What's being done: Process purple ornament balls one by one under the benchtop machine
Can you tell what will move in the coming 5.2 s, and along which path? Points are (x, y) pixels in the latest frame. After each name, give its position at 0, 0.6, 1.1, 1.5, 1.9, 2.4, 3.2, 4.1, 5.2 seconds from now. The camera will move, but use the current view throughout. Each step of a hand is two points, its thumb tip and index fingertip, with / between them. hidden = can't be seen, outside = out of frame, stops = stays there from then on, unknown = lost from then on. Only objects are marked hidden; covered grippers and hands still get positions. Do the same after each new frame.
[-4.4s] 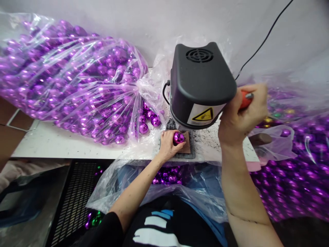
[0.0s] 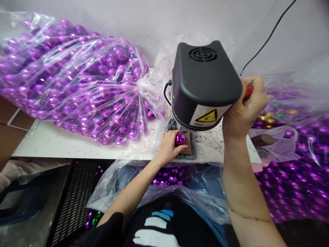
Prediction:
drill press lever with red handle: (248, 90) (243, 133) (227, 147) (224, 148) (232, 146) (251, 106) (249, 102) (245, 91) (247, 90)
large clear bag full of purple balls: (80, 82) (80, 82) (80, 82) (80, 82) (80, 82) (80, 82) (82, 91) (62, 90) (80, 85)
left hand: (186, 144)/(181, 134) (184, 141)/(181, 133) (185, 142)/(181, 134) (185, 142)/(180, 133) (185, 141)/(180, 133) (182, 173)/(178, 155) (98, 116)/(103, 120) (141, 116)/(148, 114) (155, 135)/(153, 135)
right hand: (248, 76)/(233, 93) (228, 126)/(229, 120) (215, 141)/(218, 137) (212, 141)/(213, 141) (226, 135)/(222, 131) (251, 91)/(233, 104) (238, 84)/(238, 102) (236, 77)/(232, 90) (240, 73)/(232, 91)

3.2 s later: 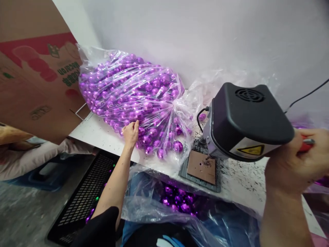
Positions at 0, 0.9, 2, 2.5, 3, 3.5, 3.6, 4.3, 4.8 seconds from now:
purple ornament ball: hidden hidden hidden (175, 148) (195, 161) (199, 161) (200, 160) (203, 162) (204, 163)
drill press lever with red handle: (305, 145) (300, 133) (302, 132) (303, 133) (304, 133) (305, 134) (305, 132) (306, 139) (282, 185)
left hand: (136, 120)/(138, 124) (171, 128)/(177, 129) (178, 149)/(176, 149) (180, 152)/(177, 145) (200, 166)/(196, 156) (203, 167)/(201, 153) (204, 167)/(202, 153) (208, 166)/(205, 157) (209, 167)/(206, 157)
right hand: (291, 125)/(288, 141) (288, 117)/(281, 128) (295, 116)/(281, 129) (298, 120)/(278, 127) (300, 121)/(281, 128) (300, 120)/(279, 127) (300, 120)/(279, 127) (296, 128)/(280, 133) (264, 170)/(269, 167)

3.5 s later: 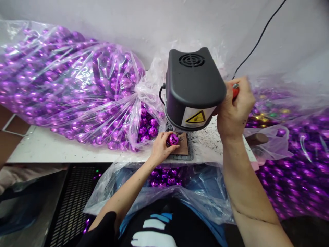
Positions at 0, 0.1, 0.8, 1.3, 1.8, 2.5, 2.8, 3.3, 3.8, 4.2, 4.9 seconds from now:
purple ornament ball: (173, 141) (174, 139) (177, 140) (177, 141) (177, 140) (177, 140) (170, 158) hidden hidden hidden hidden
purple ornament ball: hidden hidden hidden hidden hidden hidden hidden (151, 131) (171, 144) (176, 140) (177, 140)
drill press lever with red handle: (235, 93) (235, 92) (242, 98) (236, 147) (228, 153) (231, 147) (252, 108) (249, 100) (241, 91) stops
left hand: (177, 144)/(173, 133) (178, 144)/(174, 133) (181, 142)/(177, 135) (182, 143)/(178, 135) (181, 143)/(178, 136) (183, 142)/(177, 135) (174, 163)/(172, 151) (155, 134)/(155, 128) (175, 149)/(170, 137) (180, 144)/(177, 133) (181, 141)/(178, 135)
right hand: (229, 80)/(220, 92) (229, 80)/(220, 92) (228, 89)/(221, 97) (214, 133)/(216, 130) (208, 141)/(207, 141) (212, 137)/(209, 132) (235, 98)/(224, 105) (233, 88)/(224, 102) (231, 77)/(220, 92) stops

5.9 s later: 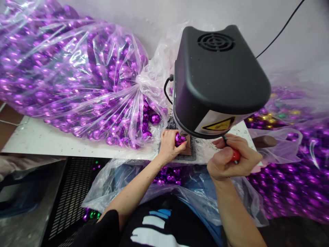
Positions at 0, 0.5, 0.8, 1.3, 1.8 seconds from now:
purple ornament ball: (180, 140) (180, 140) (180, 140) (165, 175) hidden
drill press lever with red handle: (235, 155) (229, 155) (241, 140) (268, 105) (270, 87)
left hand: (184, 140)/(181, 135) (184, 141)/(180, 134) (184, 141)/(180, 134) (169, 180)/(169, 166) (152, 185)/(151, 179)
right hand: (220, 144)/(219, 145) (214, 146)/(212, 144) unknown

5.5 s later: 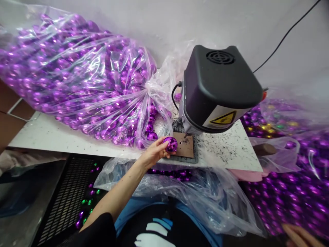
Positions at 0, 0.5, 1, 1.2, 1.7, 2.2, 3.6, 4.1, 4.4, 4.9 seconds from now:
purple ornament ball: (171, 145) (179, 140) (183, 141) (183, 141) (183, 141) (183, 141) (183, 142) (182, 181) hidden hidden
drill press lever with red handle: (263, 95) (263, 95) (263, 95) (263, 95) (266, 105) (240, 152) (265, 97) (259, 97) stops
clear plastic collection bag: (177, 189) (177, 189) (177, 189) (177, 189) (177, 189) (177, 189) (177, 189) (176, 193) (179, 196) (181, 196)
left hand: (170, 143)/(173, 139) (184, 144)/(180, 133) (187, 146)/(183, 136) (188, 146)/(184, 136) (187, 146)/(184, 135) (187, 146)/(184, 135) (189, 147)/(184, 136) (186, 193)/(185, 171) (156, 187)/(160, 171) (114, 128)/(103, 123)

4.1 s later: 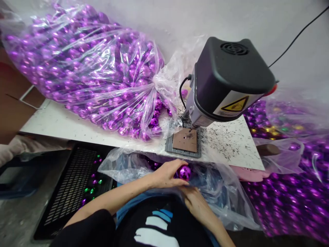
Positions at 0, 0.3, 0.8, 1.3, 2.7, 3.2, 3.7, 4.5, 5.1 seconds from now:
purple ornament ball: hidden hidden hidden hidden hidden hidden (154, 109) (172, 143) (181, 146)
left hand: (188, 184)/(189, 163) (158, 179)/(162, 165) (121, 119)/(111, 114) (139, 117)/(131, 108) (139, 115)/(140, 106) (144, 114)/(147, 104) (155, 115)/(153, 103) (177, 150)/(173, 135) (184, 154)/(183, 139)

